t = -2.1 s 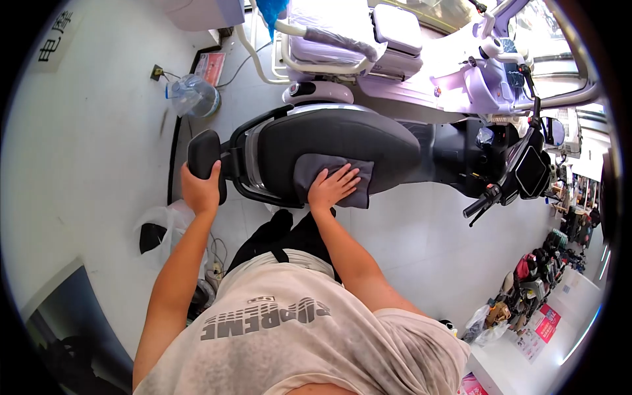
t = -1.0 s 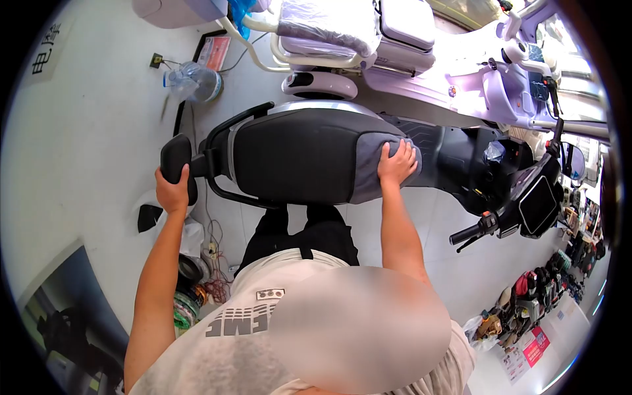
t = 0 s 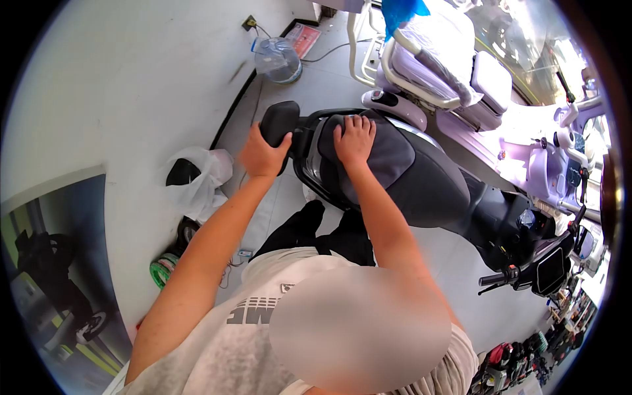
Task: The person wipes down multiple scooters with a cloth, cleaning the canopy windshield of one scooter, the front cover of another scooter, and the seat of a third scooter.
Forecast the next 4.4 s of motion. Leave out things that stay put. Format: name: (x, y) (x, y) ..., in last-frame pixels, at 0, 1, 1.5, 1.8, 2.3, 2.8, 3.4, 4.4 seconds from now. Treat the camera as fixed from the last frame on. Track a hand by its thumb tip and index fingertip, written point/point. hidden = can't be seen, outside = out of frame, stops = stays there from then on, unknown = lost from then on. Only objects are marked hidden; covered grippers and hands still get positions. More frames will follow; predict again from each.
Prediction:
dark gray cleaning cloth: (373, 153) (436, 211) (444, 206) (432, 203) (358, 216) (327, 191) (286, 174) (232, 179)
left hand: (290, 135)/(259, 122) (292, 133)/(259, 122) (287, 132)/(253, 122) (288, 134)/(257, 120) (289, 138)/(263, 120) (286, 147)/(265, 120) (272, 145)/(271, 132) (208, 168)/(202, 153)
right hand: (339, 127)/(348, 119) (428, 208)/(446, 198) (458, 198)/(473, 205) (436, 201)/(445, 222) (375, 216)/(364, 210) (337, 189)/(332, 185) (300, 172)/(295, 169) (247, 195)/(271, 193)

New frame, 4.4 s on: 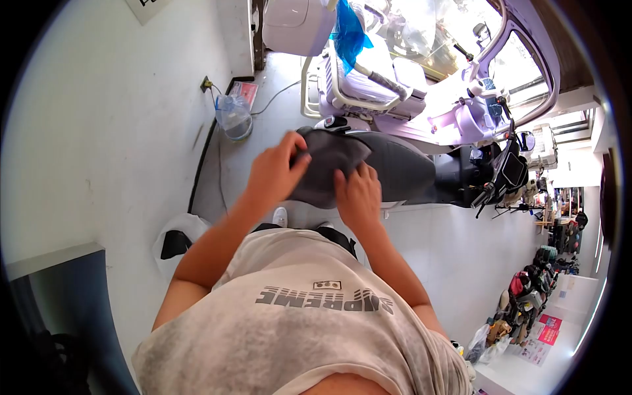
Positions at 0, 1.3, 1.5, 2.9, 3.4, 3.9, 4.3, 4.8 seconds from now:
dark gray cleaning cloth: (326, 166) (307, 170) (304, 168) (318, 163) (307, 166) (304, 157) (295, 168) (304, 157)
left hand: (307, 160)/(300, 149) (317, 150)/(301, 126) (317, 147)/(303, 132) (319, 169)/(296, 146) (315, 139)/(298, 121) (327, 129)/(332, 115) (318, 149)/(315, 138) (338, 136)/(334, 132)
right hand: (338, 175)/(349, 172) (367, 276)/(368, 280) (371, 257)/(370, 258) (407, 227)/(405, 230) (409, 248)/(407, 252) (371, 260)/(369, 262) (345, 296)/(342, 298) (346, 306)/(341, 308)

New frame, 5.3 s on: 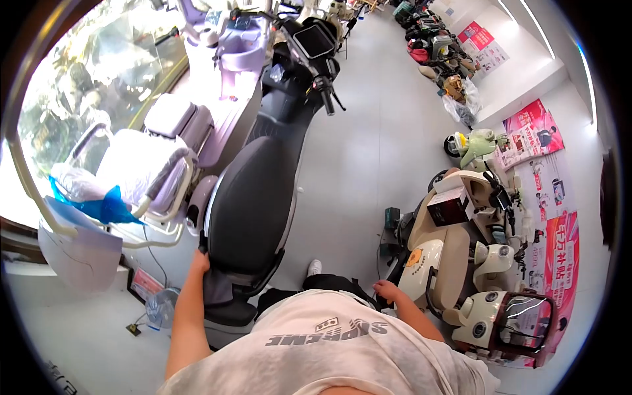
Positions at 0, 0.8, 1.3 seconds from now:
dark gray cleaning cloth: (216, 284) (208, 300) hidden
left hand: (207, 252)/(199, 250) (189, 305)/(179, 302) (276, 238)/(264, 237)
right hand: (372, 286)/(373, 287) (398, 228)/(396, 232) (387, 227)/(386, 231)

